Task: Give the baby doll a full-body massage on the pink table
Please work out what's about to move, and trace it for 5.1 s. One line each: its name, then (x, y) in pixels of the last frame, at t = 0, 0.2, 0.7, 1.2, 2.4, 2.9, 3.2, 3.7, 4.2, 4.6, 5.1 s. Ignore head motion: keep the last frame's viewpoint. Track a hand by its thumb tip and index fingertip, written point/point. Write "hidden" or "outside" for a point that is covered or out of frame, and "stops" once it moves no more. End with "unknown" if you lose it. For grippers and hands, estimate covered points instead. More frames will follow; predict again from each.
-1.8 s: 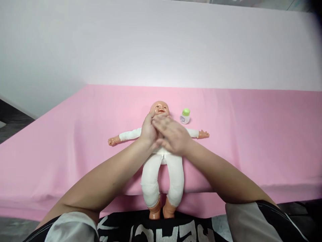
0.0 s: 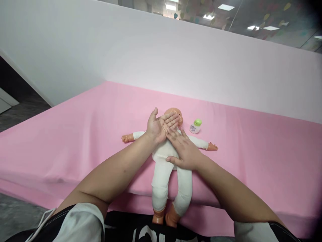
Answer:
left hand: (157, 107)/(175, 112) (160, 110)/(178, 113) (160, 109)/(178, 114) (165, 112)/(183, 117) (157, 108)/(175, 112) (174, 113)/(182, 115) (227, 220)/(250, 216) (235, 238)/outside (239, 237)/outside (179, 172)/(184, 169) (164, 147)/(169, 139)
right hand: (164, 160)/(165, 131) (163, 166)/(164, 133) (168, 151)/(167, 129) (165, 158)/(165, 132) (166, 163)/(165, 134) (170, 147)/(170, 127) (172, 140)/(171, 131) (173, 140)/(171, 133) (173, 140)/(170, 133) (181, 146)/(174, 142) (178, 171)/(169, 155)

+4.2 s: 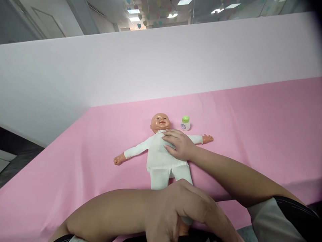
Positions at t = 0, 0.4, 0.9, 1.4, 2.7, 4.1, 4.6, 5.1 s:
left hand: outside (174, 180)/(180, 174) (159, 156)/(161, 146) (160, 159)/(162, 147) (159, 144)/(159, 135) (160, 144)/(158, 134) (163, 152)/(164, 140) (164, 151)/(162, 135)
right hand: (166, 146)/(161, 140) (174, 150)/(165, 149) (176, 178)/(163, 164) (173, 177)/(161, 154) (176, 196)/(159, 174) (176, 185)/(164, 175) (174, 146)/(170, 134) (175, 146)/(171, 135)

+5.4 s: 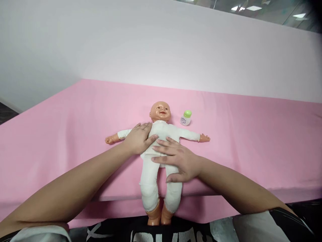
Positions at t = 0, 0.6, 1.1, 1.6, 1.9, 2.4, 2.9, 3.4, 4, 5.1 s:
left hand: (157, 135)/(153, 124) (137, 134)/(135, 124) (122, 127)/(119, 120) (121, 120)/(125, 118) (125, 121)/(124, 119) (124, 119)/(126, 119) (124, 119)/(126, 120) (124, 122)/(126, 120) stops
right hand: (165, 179)/(153, 156) (190, 136)/(190, 132) (194, 136)/(201, 130) (199, 124)/(200, 121) (199, 125)/(199, 122) (198, 123)/(198, 123) (196, 122)/(198, 125) (196, 126)/(198, 125) (197, 125)/(196, 124) (195, 128)/(198, 128)

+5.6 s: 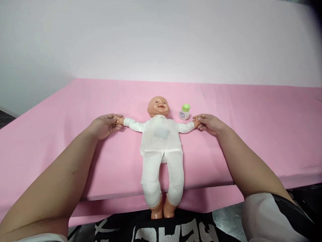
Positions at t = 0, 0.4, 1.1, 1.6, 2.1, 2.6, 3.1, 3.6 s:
left hand: (119, 120)/(122, 117) (123, 119)/(123, 119) (122, 119)/(124, 119) (121, 122)/(122, 116) (128, 123)/(126, 121) (151, 140)/(157, 133) (129, 117)/(125, 118) (146, 132)/(148, 123)
right hand: (195, 118)/(195, 120) (193, 121)/(197, 122) (195, 122)/(196, 121) (196, 117)/(196, 116) (191, 119)/(193, 119) (175, 141)/(168, 138) (192, 117)/(197, 112) (181, 129)/(184, 121)

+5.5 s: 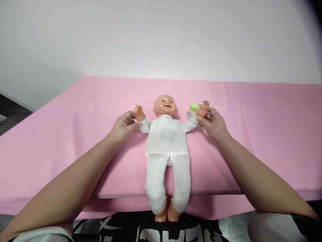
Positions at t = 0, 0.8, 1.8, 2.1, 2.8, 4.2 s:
left hand: (142, 124)/(139, 121) (156, 136)/(152, 128) (135, 119)/(133, 117) (148, 131)/(149, 123) (133, 118)/(131, 114) (133, 116)/(130, 117)
right hand: (196, 119)/(199, 110) (184, 138)/(184, 130) (200, 118)/(201, 115) unknown

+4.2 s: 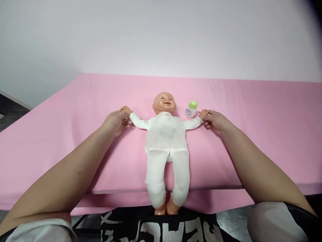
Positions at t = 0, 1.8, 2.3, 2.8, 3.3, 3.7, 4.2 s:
left hand: (132, 114)/(129, 114) (150, 193)/(168, 196) (151, 142)/(169, 136) (159, 153)/(166, 133) (166, 200)/(172, 188) (159, 155)/(165, 137) (166, 173)/(172, 166)
right hand: (199, 117)/(202, 114) (198, 113)/(203, 107) (201, 109)/(208, 103) (181, 126)/(177, 115) (201, 117)/(207, 109) (188, 120)/(190, 110) (197, 112)/(200, 106)

